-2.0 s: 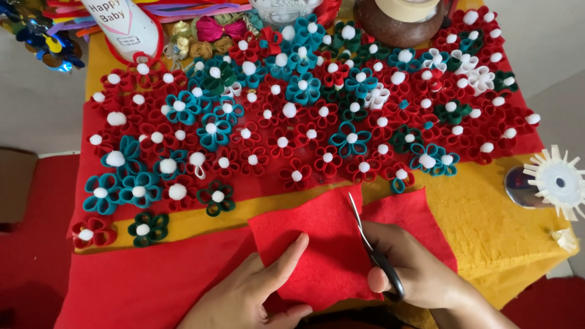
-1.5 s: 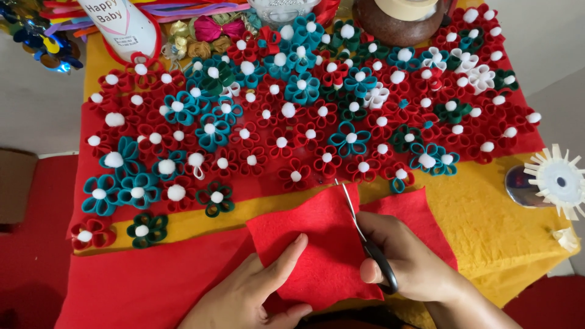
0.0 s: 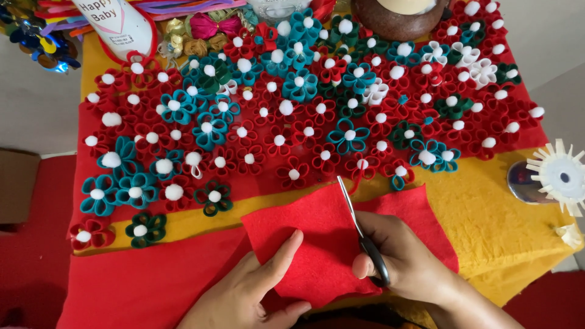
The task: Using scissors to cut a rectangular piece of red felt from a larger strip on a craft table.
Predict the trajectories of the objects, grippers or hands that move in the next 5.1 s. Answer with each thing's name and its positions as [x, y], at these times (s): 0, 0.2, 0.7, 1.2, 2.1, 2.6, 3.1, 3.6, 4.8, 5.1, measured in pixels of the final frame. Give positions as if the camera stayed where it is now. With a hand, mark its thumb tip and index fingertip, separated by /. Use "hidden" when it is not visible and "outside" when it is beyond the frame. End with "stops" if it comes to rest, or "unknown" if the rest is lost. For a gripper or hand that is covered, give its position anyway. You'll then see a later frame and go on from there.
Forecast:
black-handled scissors: [362, 237] [369, 233] [378, 220] [360, 215] [531, 200] [385, 234] [457, 236] [531, 206] [396, 213] [431, 226]
rectangular red felt piece: [309, 246] [307, 243] [286, 227] [282, 230] [279, 204] [293, 216] [300, 241] [306, 244] [319, 212] [335, 251]
thin red felt strip: [356, 184] [356, 184] [343, 200] [335, 207] [450, 228] [450, 228] [467, 216] [500, 219] [515, 228] [515, 228]
left hand: [304, 307]/[294, 235] [301, 305]/[291, 231] [288, 257]/[277, 216] [282, 256]/[274, 213] [291, 255]/[240, 190] [299, 270]/[255, 197] [286, 249]/[265, 207] [300, 265]/[299, 217] [295, 247]/[290, 199] [305, 284]/[289, 193]
right hand: [364, 266]/[323, 241] [375, 264]/[347, 246] [357, 234]/[373, 216] [343, 230]/[351, 203] [485, 193]/[509, 191] [355, 251]/[367, 222] [472, 251]/[466, 228] [489, 212]/[514, 190] [372, 244]/[381, 191] [400, 268]/[415, 185]

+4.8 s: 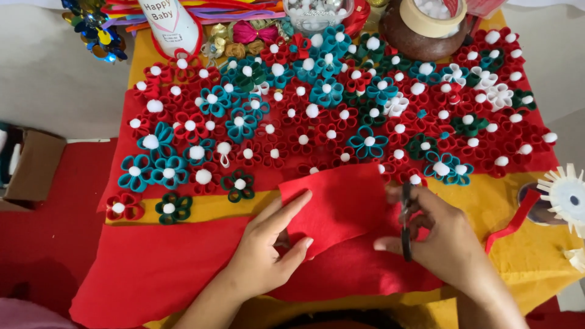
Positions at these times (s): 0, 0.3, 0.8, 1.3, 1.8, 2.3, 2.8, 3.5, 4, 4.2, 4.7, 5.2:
black-handled scissors: [406, 219] [439, 234] [451, 228] [455, 226] [453, 231] [372, 285] [366, 277] [395, 265] [395, 257] [375, 284] [369, 279] [378, 282]
rectangular red felt piece: [335, 208] [346, 247] [347, 249] [325, 218] [316, 217] [318, 210] [319, 214] [319, 213] [314, 209] [317, 212] [314, 217] [305, 216]
left hand: [308, 239]/[308, 193] [315, 275]/[307, 188] [321, 267]/[330, 229] [314, 249]/[320, 215] [306, 247]/[304, 199] [305, 253]/[290, 203] [316, 265]/[296, 205] [314, 274]/[291, 205] [309, 268]/[288, 208] [314, 274]/[292, 210] [316, 277]/[294, 210] [311, 277]/[286, 207]
right hand: [381, 247]/[393, 197] [406, 273]/[427, 194] [443, 241]/[454, 226] [440, 244]/[444, 232] [451, 267]/[435, 231] [377, 321]/[368, 305] [380, 312]/[368, 301] [420, 305]/[377, 277] [414, 299]/[371, 276] [375, 319]/[369, 302] [389, 316]/[362, 300] [402, 311]/[376, 307]

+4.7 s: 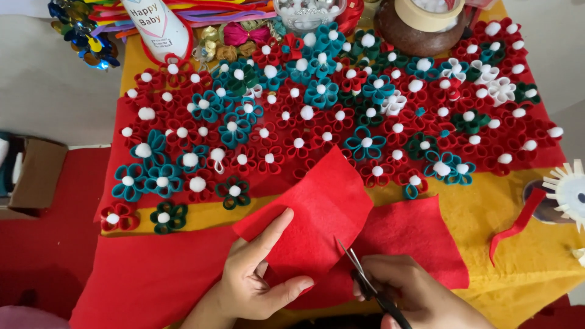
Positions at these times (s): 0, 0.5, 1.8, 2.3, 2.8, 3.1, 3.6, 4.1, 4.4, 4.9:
black-handled scissors: [366, 281] [374, 285] [376, 286] [377, 285] [375, 280] [368, 280] [365, 284] [361, 279] [360, 276] [360, 274]
rectangular red felt piece: [309, 219] [300, 218] [321, 228] [322, 227] [322, 224] [319, 226] [306, 228] [306, 224] stops
left hand: [312, 281]/[288, 212] [307, 280]/[280, 210] [313, 289]/[297, 219] [313, 289]/[297, 220] [312, 286]/[295, 217] [314, 268]/[290, 217] [316, 270]/[286, 211] [314, 267]/[290, 208] [315, 270]/[287, 210] [314, 269]/[283, 211]
right hand: [384, 320]/[360, 302] [397, 315]/[374, 309] [398, 322]/[372, 301] [399, 321]/[376, 300] [396, 318]/[373, 300] [387, 315]/[371, 299] [372, 314]/[362, 301] [377, 308]/[357, 298] [372, 311]/[360, 301] [382, 311]/[364, 302]

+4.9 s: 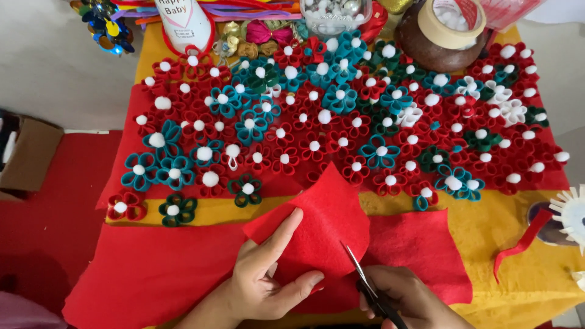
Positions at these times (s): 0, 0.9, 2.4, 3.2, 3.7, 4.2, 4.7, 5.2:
black-handled scissors: [367, 284] [372, 288] [372, 285] [365, 281] [366, 280] [422, 290] [424, 243] [440, 234]
rectangular red felt piece: [314, 228] [318, 227] [315, 233] [318, 234] [312, 238] [307, 250] [331, 280] [345, 240]
left hand: [321, 276]/[295, 215] [321, 276]/[299, 219] [323, 280]/[302, 215] [325, 281]/[305, 213] [326, 281]/[303, 213] [304, 290]/[300, 217] [301, 282]/[331, 230] [326, 288]/[326, 240]
right hand: [391, 323]/[367, 312] [401, 328]/[377, 318] [405, 324]/[374, 317] [393, 318]/[367, 310] [389, 318]/[373, 309] [451, 325]/[409, 298] [374, 288]/[372, 241] [382, 250]/[399, 225]

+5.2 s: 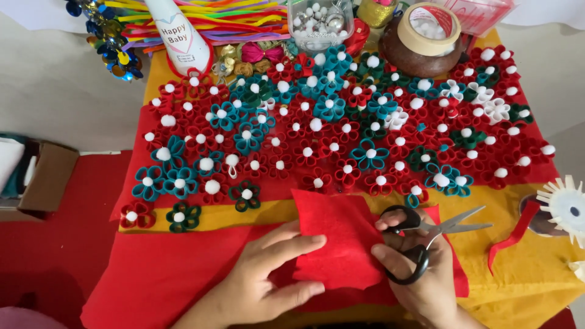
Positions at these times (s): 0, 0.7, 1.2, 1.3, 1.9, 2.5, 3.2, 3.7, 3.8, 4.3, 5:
black-handled scissors: [431, 230] [411, 279] [420, 259] [412, 272] [417, 307] [413, 288] [424, 282] [425, 284] [425, 284] [421, 281] [423, 274]
rectangular red felt piece: [339, 240] [310, 239] [313, 241] [311, 242] [338, 260] [345, 257] stops
left hand: [321, 286]/[318, 239] [304, 255]/[307, 227] [307, 259]/[318, 228] [305, 260]/[318, 227] [317, 286]/[341, 248] [332, 284]/[355, 242] [330, 284]/[354, 243] [331, 285]/[356, 242] [330, 285]/[357, 242] [330, 286]/[355, 239] [328, 284]/[357, 235]
right hand: [377, 250]/[392, 224] [415, 304]/[408, 301] [421, 287]/[406, 277] [405, 304]/[408, 293] outside/[426, 325] [443, 325]/[428, 309] [442, 322]/[456, 284] [435, 327]/[460, 282] [435, 328]/[461, 281] [442, 326]/[458, 282] [437, 321]/[464, 277]

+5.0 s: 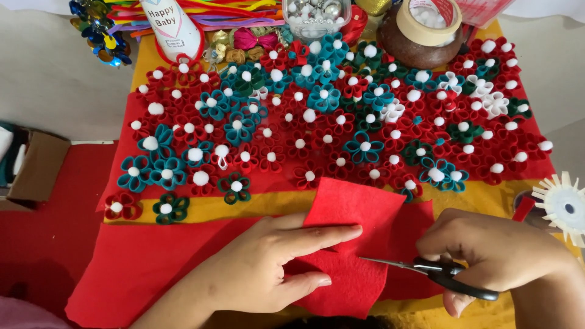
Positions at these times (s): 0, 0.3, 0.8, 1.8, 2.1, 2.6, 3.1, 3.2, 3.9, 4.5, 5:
black-handled scissors: [423, 269] [424, 268] [423, 267] [445, 273] [428, 268] [413, 269] [403, 265] [403, 265] [401, 264] stops
rectangular red felt piece: [344, 249] [344, 249] [341, 247] [345, 258] [349, 262] [348, 260] [347, 255] stops
left hand: [328, 278]/[358, 228] [328, 278]/[358, 228] [328, 278]/[357, 227] [327, 283]/[360, 245] [329, 288]/[364, 252] [331, 289]/[361, 243] [332, 290]/[360, 239] [332, 290]/[361, 239] [332, 286]/[360, 236] stops
right hand: [436, 316]/[464, 273] [435, 315]/[465, 280] [437, 315]/[464, 284] [504, 318]/[475, 267] [464, 314]/[462, 254] [448, 316]/[441, 263] [435, 319]/[437, 260] [435, 322]/[437, 261] [427, 318]/[439, 262] [423, 315]/[438, 259] [422, 314]/[438, 261]

